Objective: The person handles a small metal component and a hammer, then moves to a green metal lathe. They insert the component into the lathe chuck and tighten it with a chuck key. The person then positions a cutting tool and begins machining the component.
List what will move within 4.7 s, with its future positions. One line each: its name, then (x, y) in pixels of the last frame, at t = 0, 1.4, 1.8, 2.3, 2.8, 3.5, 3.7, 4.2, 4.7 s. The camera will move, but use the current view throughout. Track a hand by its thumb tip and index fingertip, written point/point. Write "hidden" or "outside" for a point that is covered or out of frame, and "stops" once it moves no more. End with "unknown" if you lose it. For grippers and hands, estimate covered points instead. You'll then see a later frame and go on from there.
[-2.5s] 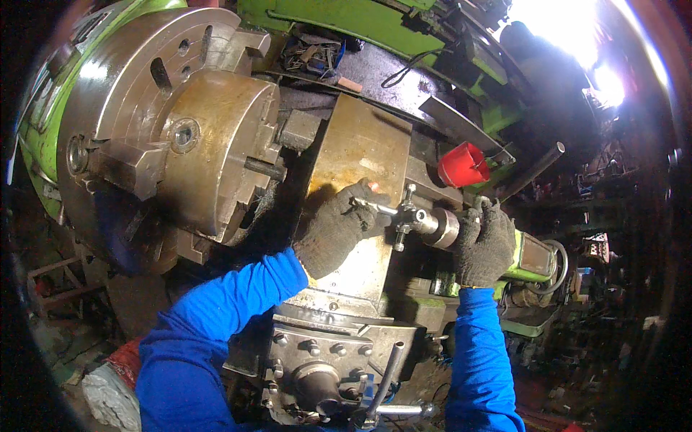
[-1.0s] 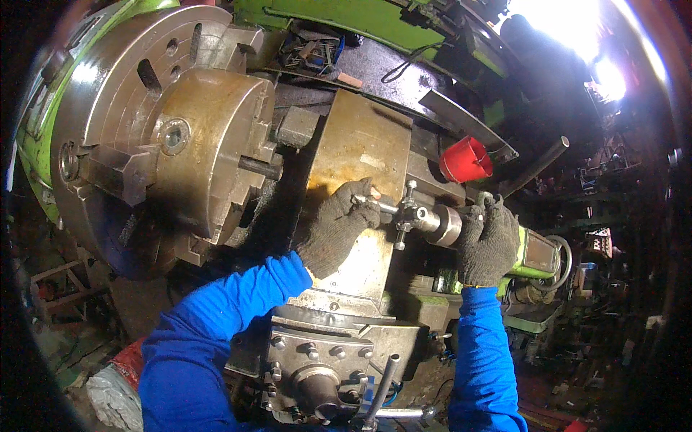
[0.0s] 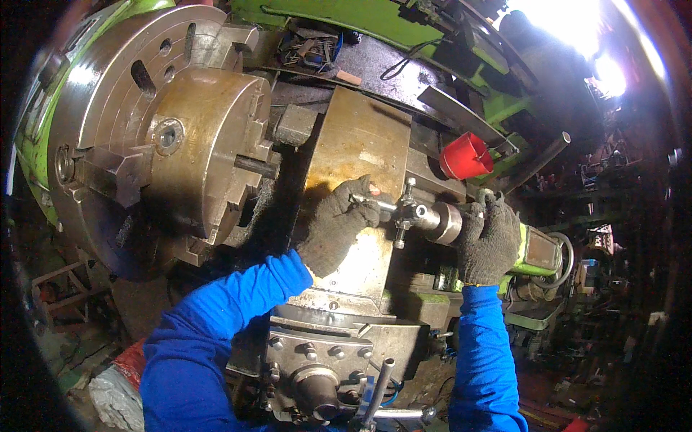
steel tool holder with cross screws: (408, 213) (408, 213) (408, 213) (408, 213) (362, 191) (372, 187) (368, 185) stops
left hand: (373, 207)/(375, 185) (353, 215)/(351, 182) (275, 219)/(281, 179) (208, 405)/(190, 390) outside/(226, 431) outside stops
right hand: (474, 208)/(491, 190) (476, 209)/(491, 192) (473, 208)/(489, 192) (406, 255)/(398, 254) (332, 221)/(328, 212) (372, 193)/(353, 190) (371, 192)/(356, 189) (368, 196)/(359, 189) (365, 195)/(358, 189)

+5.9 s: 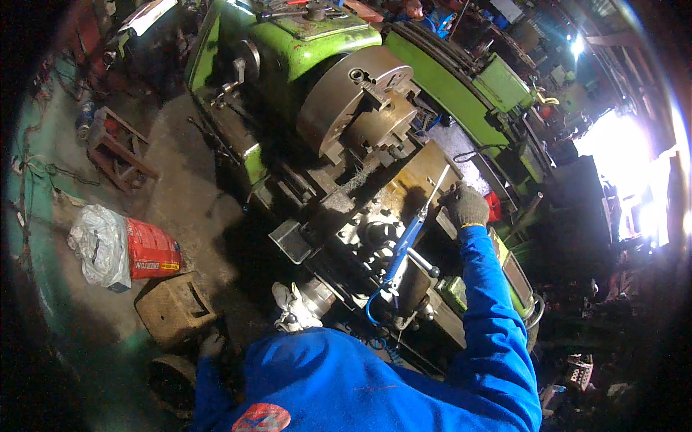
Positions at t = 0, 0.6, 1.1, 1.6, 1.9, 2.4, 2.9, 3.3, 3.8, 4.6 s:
steel tool holder with cross screws: (451, 195) (450, 200) (448, 199) (444, 193) (443, 202) (445, 201) (434, 197) stops
left hand: (224, 336)/(219, 333) (224, 328)/(216, 323) (223, 330)/(215, 326) (222, 330)/(217, 327) (220, 331)/(216, 329) (239, 266)/(236, 259) (405, 194)/(402, 188) (424, 206)/(418, 211) (432, 209)/(430, 216) (431, 207)/(429, 215)
right hand: (447, 198)/(455, 195) (449, 202)/(456, 198) (447, 199)/(454, 197) (448, 200)/(454, 200) (447, 200)/(453, 201) (473, 192)/(478, 190) (451, 185)/(447, 184) (441, 184)/(435, 186) stops

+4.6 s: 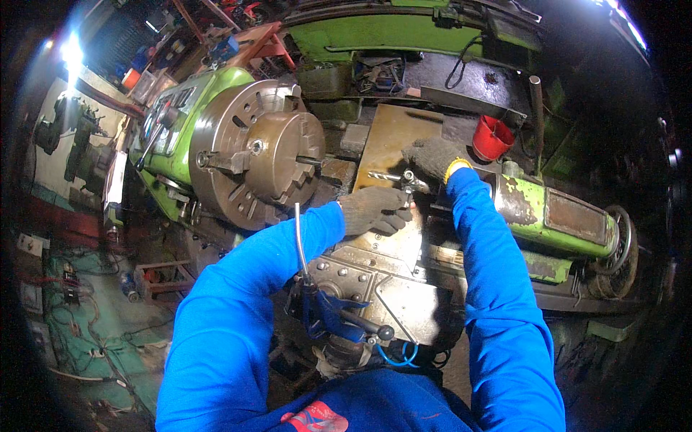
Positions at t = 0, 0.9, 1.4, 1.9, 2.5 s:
left hand: (404, 198)/(412, 206) (410, 205)/(411, 212) (410, 202)/(412, 209) (414, 210)/(408, 217) (410, 210)/(409, 214)

